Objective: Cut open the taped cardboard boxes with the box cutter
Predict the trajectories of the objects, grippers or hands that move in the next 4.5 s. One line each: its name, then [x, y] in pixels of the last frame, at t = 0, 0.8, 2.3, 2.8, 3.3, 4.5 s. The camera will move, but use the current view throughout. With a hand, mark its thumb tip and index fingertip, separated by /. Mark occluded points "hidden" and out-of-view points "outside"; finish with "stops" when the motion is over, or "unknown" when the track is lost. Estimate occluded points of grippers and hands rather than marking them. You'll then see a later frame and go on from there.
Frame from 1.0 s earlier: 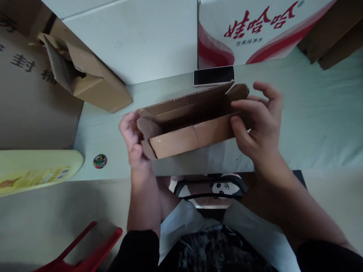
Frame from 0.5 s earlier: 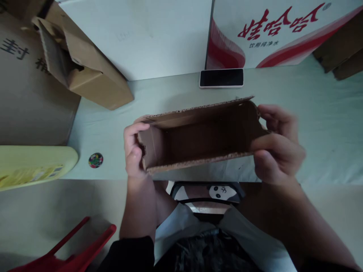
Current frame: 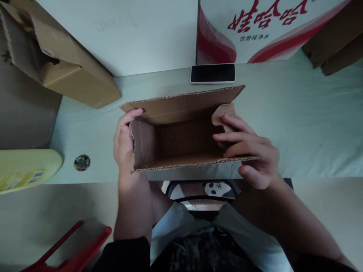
taped brown cardboard box: [184, 132] [188, 142] [181, 116] [201, 122] [184, 124] [193, 127]
white box cutter: hidden [226, 98] [226, 98] [226, 98] [226, 98] [252, 129]
left hand: [119, 119]/[136, 114] [152, 129]/[122, 120] [149, 153]/[138, 116] [173, 136]/[178, 132] [168, 145]/[175, 122] [177, 144]/[184, 125]
right hand: [236, 174]/[224, 165] [228, 177]/[222, 145] [234, 124]/[224, 109] [226, 134]/[220, 106] [210, 144]/[197, 125] [267, 115]/[242, 115]

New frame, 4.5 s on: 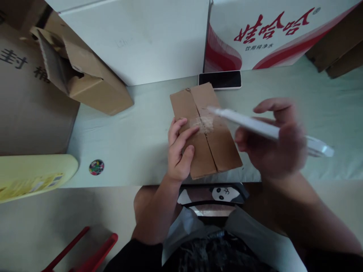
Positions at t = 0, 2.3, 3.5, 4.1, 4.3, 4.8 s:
taped brown cardboard box: [206, 130] [200, 131] stops
white box cutter: [269, 131] [249, 154] stops
right hand: [286, 118]/[258, 118] [218, 142]/[218, 137] [215, 144]/[216, 139] stops

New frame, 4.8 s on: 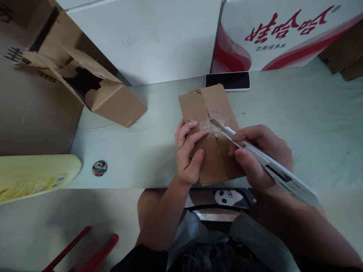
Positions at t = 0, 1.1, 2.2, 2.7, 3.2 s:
white box cutter: [264, 161] [264, 161] hidden [275, 158] [258, 162]
left hand: [203, 152]/[208, 133] [204, 152]/[209, 133] [201, 149]/[209, 131] [206, 159]/[210, 139] [206, 160]/[210, 139]

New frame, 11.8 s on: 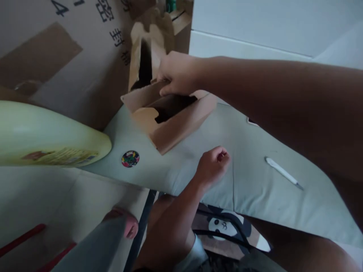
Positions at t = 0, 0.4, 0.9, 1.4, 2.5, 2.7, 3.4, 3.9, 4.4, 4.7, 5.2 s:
white box cutter: [283, 172] [283, 172] [283, 172] [283, 172] [283, 172] [283, 172] [283, 172] [283, 172] [283, 172] [267, 155] [307, 161]
taped brown cardboard box with black stamp: [170, 115] [228, 149] [294, 171] [279, 159] [257, 145] [259, 140] [270, 139] [270, 141] [281, 146] stops
open brown cardboard box with tabbed flaps: [146, 59] [187, 89] [188, 95] stops
left hand: [231, 156]/[228, 163] [300, 201]/[293, 204] unknown
right hand: [158, 91]/[161, 88] [227, 128]/[225, 128] [323, 155]/[299, 149] outside/[339, 158] [296, 165]/[278, 150] [307, 163]/[281, 146] [310, 162]/[289, 146] [307, 166]/[295, 151] [277, 157]/[274, 150] [275, 159]/[271, 154] [342, 149]/[316, 158]

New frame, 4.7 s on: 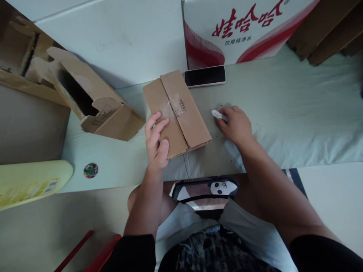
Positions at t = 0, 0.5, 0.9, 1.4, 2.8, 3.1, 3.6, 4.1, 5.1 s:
white box cutter: [220, 116] [243, 109] [252, 111] [256, 111] [217, 136] [222, 142] [231, 148] [253, 144] [220, 116]
taped brown cardboard box with black stamp: [178, 114] [177, 115] [183, 118] [189, 121] [187, 121] [189, 122] [190, 122] [195, 124] [179, 115]
left hand: [165, 143]/[168, 121] [166, 142]/[169, 121] [171, 146]/[175, 128] [177, 149]/[181, 131] [184, 151]/[186, 133] [185, 152]/[187, 134] [185, 153]/[188, 134] [185, 151]/[188, 133] [164, 142]/[161, 128]
right hand: [218, 119]/[218, 115] [244, 88]/[242, 104] [276, 84]/[247, 106] [291, 89]/[249, 106] [200, 128]/[201, 129] [206, 133]/[208, 135] [214, 138]/[219, 144] [250, 133]/[239, 129] [213, 124]/[210, 128]

